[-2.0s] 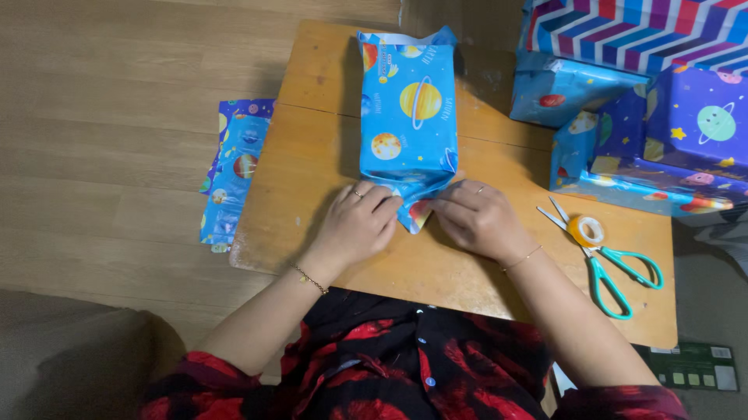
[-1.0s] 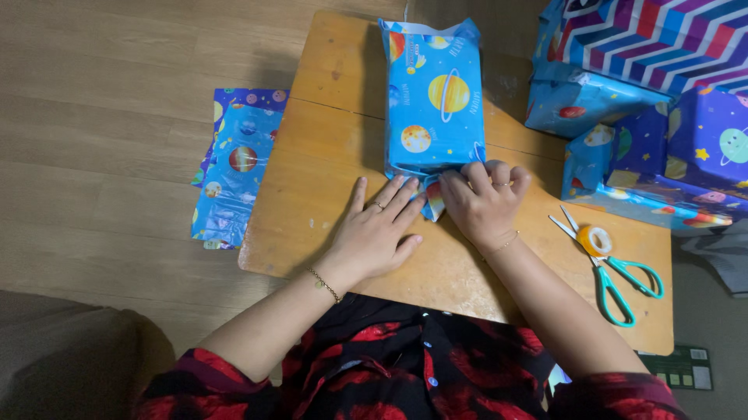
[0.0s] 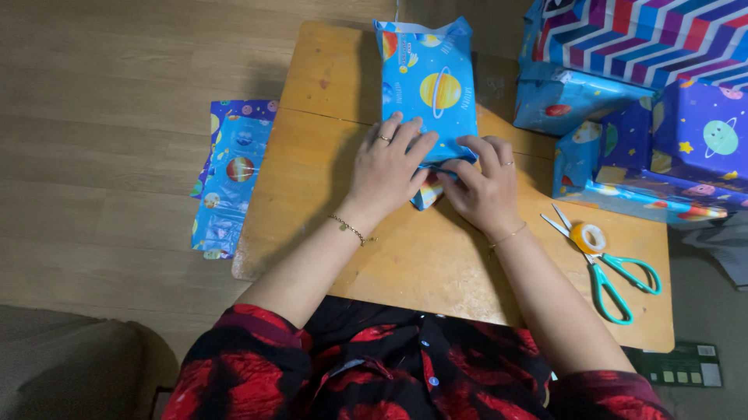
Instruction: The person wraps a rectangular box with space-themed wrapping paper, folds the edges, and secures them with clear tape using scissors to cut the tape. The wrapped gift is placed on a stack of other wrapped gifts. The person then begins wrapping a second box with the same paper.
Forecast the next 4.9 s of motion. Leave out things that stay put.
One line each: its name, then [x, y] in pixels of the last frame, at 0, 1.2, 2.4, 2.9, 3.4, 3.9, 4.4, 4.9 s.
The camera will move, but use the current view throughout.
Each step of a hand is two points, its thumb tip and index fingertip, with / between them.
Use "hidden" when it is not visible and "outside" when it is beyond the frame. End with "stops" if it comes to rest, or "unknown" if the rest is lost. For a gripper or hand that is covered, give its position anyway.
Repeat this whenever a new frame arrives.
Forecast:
right hand: [444, 175]/[451, 169] [448, 211]/[445, 185] [436, 225]/[426, 201] [440, 229]/[428, 202] [458, 198]/[463, 163] [480, 172]/[488, 151] [467, 161]/[476, 143] [438, 204]/[434, 190]

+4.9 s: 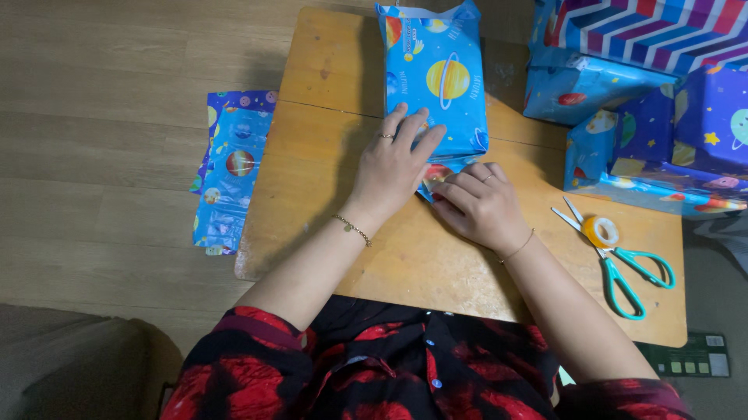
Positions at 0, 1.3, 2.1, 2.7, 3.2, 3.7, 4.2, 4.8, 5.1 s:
roll of clear yellowish tape: [600, 232] [600, 232] [600, 232] [560, 216] [524, 196] [513, 202] [520, 221] [509, 222] [504, 220]
left hand: [423, 165]/[439, 129] [435, 172]/[448, 138] [437, 166]/[446, 137] [509, 239]/[538, 214] [499, 200]/[510, 201] [487, 211]/[510, 211] [503, 216]/[505, 227] [504, 228]/[510, 230] [497, 224]/[501, 231]
right hand: [439, 204]/[435, 189] [451, 167]/[455, 163] [486, 171]/[494, 155] [566, 232]/[567, 209] [531, 198]/[532, 181] [520, 206]/[517, 187] [509, 230]/[513, 213] [502, 232]/[518, 218] [494, 226]/[522, 226]

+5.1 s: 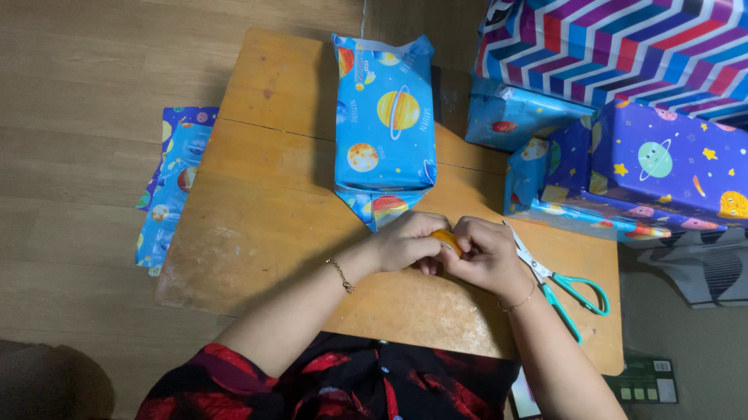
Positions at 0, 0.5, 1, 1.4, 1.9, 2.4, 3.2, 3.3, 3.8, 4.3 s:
left hand: [442, 245]/[448, 252] [444, 248]/[445, 250] [446, 245]/[445, 251] [440, 240]/[452, 246] [439, 240]/[455, 235] [458, 229]/[449, 186] [460, 235]/[449, 231] [463, 237]/[460, 208] [470, 241]/[477, 213] [463, 245]/[474, 211]
right hand: [441, 248]/[466, 247] [446, 248]/[454, 235] [461, 240]/[463, 237] [469, 234]/[470, 233] [459, 237]/[461, 233] [467, 220]/[470, 218] [480, 213]/[481, 213] [478, 212]/[479, 212] [487, 215]/[503, 191] [564, 304]/[576, 274]

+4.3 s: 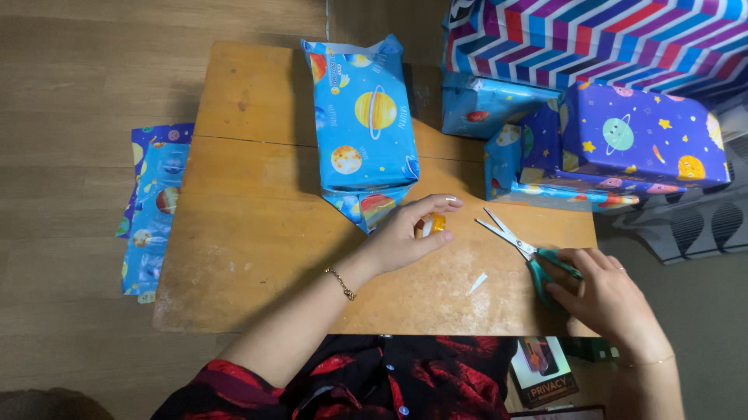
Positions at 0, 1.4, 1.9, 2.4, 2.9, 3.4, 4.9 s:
box in blue planet wrapping paper: [363, 125] [363, 125] [363, 125] [363, 125] [373, 130] [374, 133] [375, 137]
roll of clear yellowish tape: [430, 225] [446, 267] [453, 246] [453, 237] [454, 228] stops
teal-handled scissors: [536, 258] [516, 275] [538, 247] [544, 250] stops
left hand: [450, 238]/[457, 204] [451, 278]/[481, 224] [459, 268]/[486, 211] [455, 269]/[482, 217] [355, 231]/[378, 220] [360, 228]/[379, 218] [372, 221]/[383, 196]
right hand: [551, 286]/[560, 255] [517, 297]/[511, 262] [551, 271]/[557, 229] [476, 238]/[471, 230] [436, 238]/[438, 216] [399, 239]/[392, 199] [405, 223]/[407, 207]

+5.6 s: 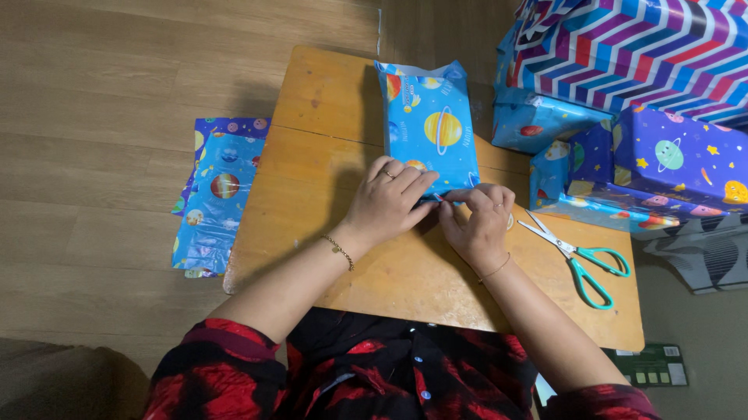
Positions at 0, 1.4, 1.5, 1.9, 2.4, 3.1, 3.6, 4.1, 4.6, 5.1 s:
box in blue planet wrapping paper: [429, 134] [428, 136] [430, 136] [428, 135] [428, 134] [428, 133] [428, 132] [427, 133] [424, 132] [407, 142]
left hand: [431, 205]/[433, 174] [427, 197]/[429, 181] [428, 198]/[429, 182] [427, 195]/[429, 181] [427, 196]/[428, 179] [426, 196]/[430, 178] [424, 202]/[429, 183] [427, 192]/[428, 180] [424, 191]/[427, 176] [418, 143]/[414, 118]
right hand: [446, 202]/[454, 196] [442, 195]/[452, 189] [443, 196]/[454, 183] [447, 207]/[453, 203] [445, 214]/[450, 205] [439, 195]/[445, 192] [439, 192]/[449, 196] [439, 193]/[458, 191] [459, 186]/[482, 173] [459, 195]/[470, 182]

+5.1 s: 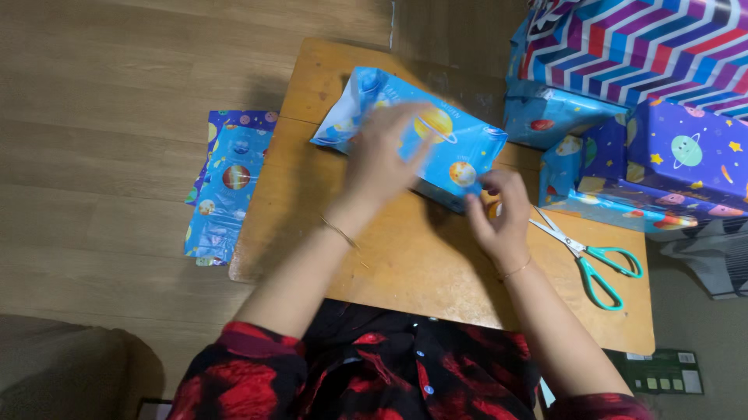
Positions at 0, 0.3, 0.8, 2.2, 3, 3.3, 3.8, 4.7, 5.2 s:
box in blue planet wrapping paper: [418, 138] [423, 132] [426, 145] [420, 152] [432, 148] [425, 147] [417, 142] stops
left hand: [429, 138]/[426, 112] [346, 123]/[331, 111] [375, 191]/[360, 188] [358, 178]/[376, 173] [371, 209]/[410, 170] [399, 217]/[432, 199] [413, 203]/[424, 165] [435, 216]/[445, 184] [428, 192]/[428, 155]
right hand: [471, 192]/[482, 178] [466, 193]/[467, 182] [472, 193]/[481, 164] [454, 202]/[457, 172] [444, 233]/[451, 178] [456, 210]/[469, 169] [466, 215]/[470, 208] [415, 246]/[416, 230] [479, 189]/[484, 176]

